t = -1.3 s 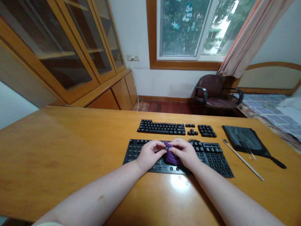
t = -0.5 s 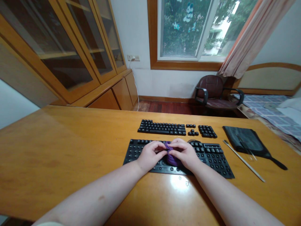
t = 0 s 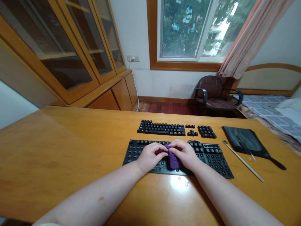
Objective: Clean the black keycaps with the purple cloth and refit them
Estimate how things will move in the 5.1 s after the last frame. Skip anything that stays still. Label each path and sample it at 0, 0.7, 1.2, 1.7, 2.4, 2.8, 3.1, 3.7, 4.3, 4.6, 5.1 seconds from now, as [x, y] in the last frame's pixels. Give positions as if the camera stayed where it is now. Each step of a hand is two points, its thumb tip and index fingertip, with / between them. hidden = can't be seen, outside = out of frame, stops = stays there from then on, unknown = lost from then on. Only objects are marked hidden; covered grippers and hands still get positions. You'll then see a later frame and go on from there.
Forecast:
black keycap: [167, 151] [166, 151] [165, 148] [162, 145] [160, 146] [152, 136] [144, 140] [146, 145] stops
left hand: [166, 154]/[167, 152] [168, 156]/[167, 151] [165, 150]/[167, 146] [162, 148]/[163, 143] [161, 149]/[162, 144] [152, 137]/[152, 132] [143, 141]/[147, 134] [144, 148]/[148, 147] stops

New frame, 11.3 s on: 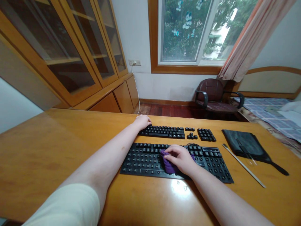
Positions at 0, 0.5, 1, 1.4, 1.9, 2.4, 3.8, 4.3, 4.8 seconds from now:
purple cloth: [168, 164] [169, 163] [172, 158] [170, 161] stops
black keycap: [152, 122] [158, 121] [163, 153] [164, 153] [164, 154] [165, 155] [164, 151] stops
left hand: [151, 123]/[151, 123] [159, 122]/[158, 121] [162, 156]/[162, 152] [163, 155]/[162, 154] [162, 155]/[162, 154] [163, 156]/[163, 156] [162, 155]/[164, 148] [163, 156]/[163, 154] [162, 155]/[163, 153]
right hand: [165, 156]/[164, 155] [165, 155]/[164, 154] [170, 149]/[168, 148] [167, 156]/[165, 151] [166, 156]/[165, 155] [165, 158]/[166, 157] [167, 153]/[164, 151] [167, 154]/[167, 154] [166, 155]/[164, 151]

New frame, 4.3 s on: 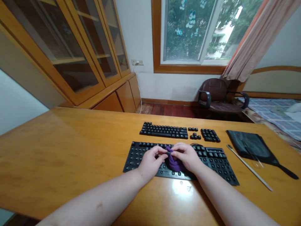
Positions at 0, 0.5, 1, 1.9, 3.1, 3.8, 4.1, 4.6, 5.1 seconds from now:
black keycap: [168, 153] [167, 152] [168, 152] [168, 152] [166, 152] [167, 151] [167, 154] [167, 154] [158, 147]
left hand: [166, 156]/[166, 154] [166, 154]/[166, 153] [166, 155]/[166, 153] [167, 155]/[166, 153] [167, 155]/[166, 153] [166, 154]/[167, 150] [168, 158]/[168, 154] [168, 157]/[168, 153] [159, 151]/[162, 145]
right hand: [171, 153]/[171, 154] [170, 155]/[167, 150] [171, 152]/[170, 151] [170, 152]/[169, 151] [170, 153]/[167, 151] [172, 150]/[171, 150] [169, 156]/[168, 150] [171, 151]/[170, 148] [172, 150]/[171, 148]

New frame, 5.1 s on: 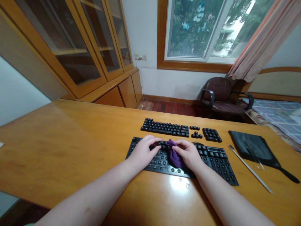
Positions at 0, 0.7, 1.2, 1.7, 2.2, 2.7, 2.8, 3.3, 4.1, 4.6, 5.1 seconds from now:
purple cloth: [175, 156] [175, 156] [174, 156] [174, 156] [175, 156] [174, 157] [175, 157] [176, 156] [176, 155] [178, 150] [175, 154]
black keycap: [160, 144] [144, 143] [144, 144] [145, 140] [147, 135] stops
black keycap: [147, 119] [147, 119] [147, 119] [147, 119] [147, 119] [147, 119] [147, 119] [148, 116] [163, 121] [168, 141] [170, 146]
left hand: [160, 147]/[163, 142] [143, 147]/[144, 143] [145, 149]/[145, 145] [144, 144]/[145, 144] [143, 144]/[142, 133] [144, 145]/[148, 139] [145, 144]/[149, 136] [150, 117]/[150, 117] [164, 123]/[162, 122] [167, 144]/[167, 142] [169, 148]/[168, 146]
right hand: [173, 147]/[172, 145] [172, 148]/[171, 146] [171, 148]/[171, 146] [171, 149]/[171, 147] [171, 149]/[171, 146] [171, 149]/[170, 147] [171, 148]/[170, 146] [172, 148]/[171, 148] [172, 146]/[170, 144] [178, 141]/[173, 138] [172, 151]/[169, 145]

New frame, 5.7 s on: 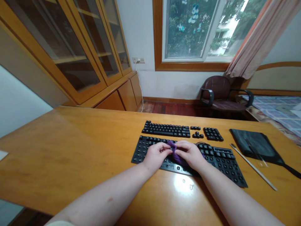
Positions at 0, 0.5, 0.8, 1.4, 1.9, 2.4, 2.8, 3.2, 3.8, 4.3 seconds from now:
black keycap: [172, 149] [171, 148] [171, 146] [172, 148] [172, 149] [171, 152] [171, 152] [170, 148] [170, 146] [147, 138]
left hand: [172, 152]/[171, 150] [171, 151]/[170, 146] [170, 149]/[172, 143] [171, 150]/[174, 145] [171, 152]/[172, 141] [170, 154]/[174, 150] [171, 154]/[174, 150] [170, 151]/[167, 146] [168, 149]/[171, 144] [145, 139]/[150, 138]

